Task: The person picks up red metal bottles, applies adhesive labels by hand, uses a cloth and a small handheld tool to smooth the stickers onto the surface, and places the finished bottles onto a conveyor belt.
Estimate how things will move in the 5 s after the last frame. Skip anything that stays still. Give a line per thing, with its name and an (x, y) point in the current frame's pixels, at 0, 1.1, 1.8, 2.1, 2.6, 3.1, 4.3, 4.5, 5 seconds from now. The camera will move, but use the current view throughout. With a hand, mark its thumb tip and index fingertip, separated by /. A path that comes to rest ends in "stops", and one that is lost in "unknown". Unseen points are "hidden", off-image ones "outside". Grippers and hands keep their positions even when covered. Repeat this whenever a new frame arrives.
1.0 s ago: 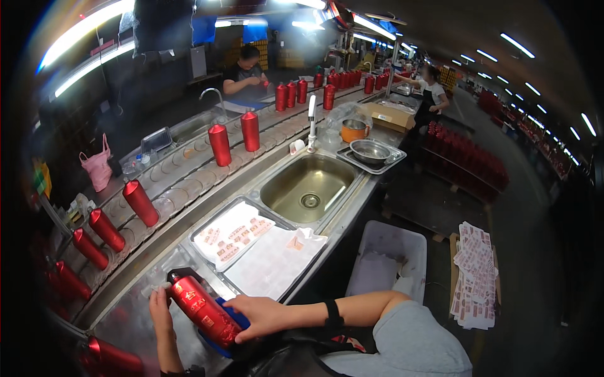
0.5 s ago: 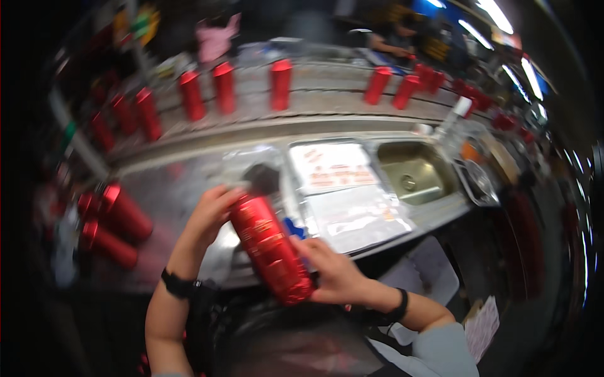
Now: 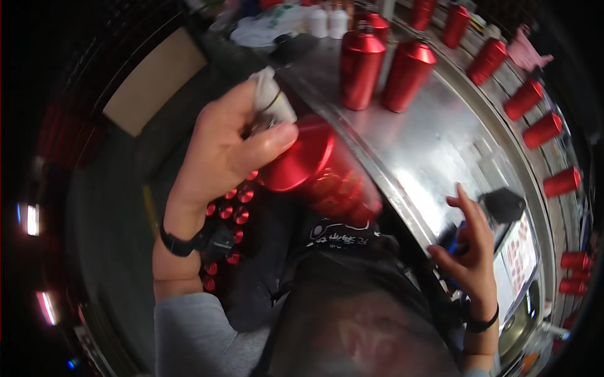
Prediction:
red metal bottle with label: (319, 172) (261, 164) (282, 122) (282, 122) hidden hidden hidden hidden hidden
red metal bottle: (408, 75) (408, 75) (408, 75) (408, 75) (419, 58) (482, 200) (494, 218) stops
red metal bottle: hidden hidden (550, 170) (550, 170) (550, 170) (550, 170) (550, 170) (559, 89) (565, 120)
red metal bottle: hidden hidden (565, 202) (565, 202) (565, 202) (565, 202) (565, 202) (565, 202) (576, 150)
small white cloth: (271, 98) (254, 176) (244, 133) (366, 25) (469, 22) (567, 167) (550, 72) (555, 62) (572, 102)
small blue scraper: hidden hidden hidden hidden hidden hidden (582, 220) (586, 185) hidden
left hand: (291, 132)/(281, 120) (264, 177)/(256, 176) (254, 131)/(248, 130) (389, 49)/(381, 23) (491, 60)/(479, 26) (574, 188)/(561, 175) (560, 94)/(552, 82) (566, 85)/(555, 63) (576, 111)/(572, 103)
right hand: (436, 252)/(460, 187) (453, 210)/(473, 195) (485, 208)/(501, 190) (506, 230)/(522, 208) (532, 275)/(543, 258) (534, 266)/(567, 234) (585, 194)/(591, 187) unknown

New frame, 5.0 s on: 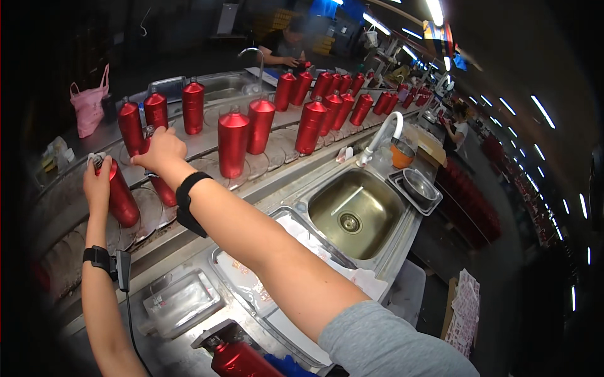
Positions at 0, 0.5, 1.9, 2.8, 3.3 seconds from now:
red metal bottle: (118, 193) (112, 221) hidden hidden hidden
red metal bottle: (160, 176) (192, 160) hidden hidden hidden
red metal bottle: hidden hidden (241, 275) (75, 268) (94, 279)
small white cloth: (96, 159) (69, 200) hidden hidden hidden
left hand: (107, 157)/(100, 156) (74, 195)/(77, 188) unknown
right hand: (137, 164)/(164, 131) (180, 152)/(203, 125) unknown

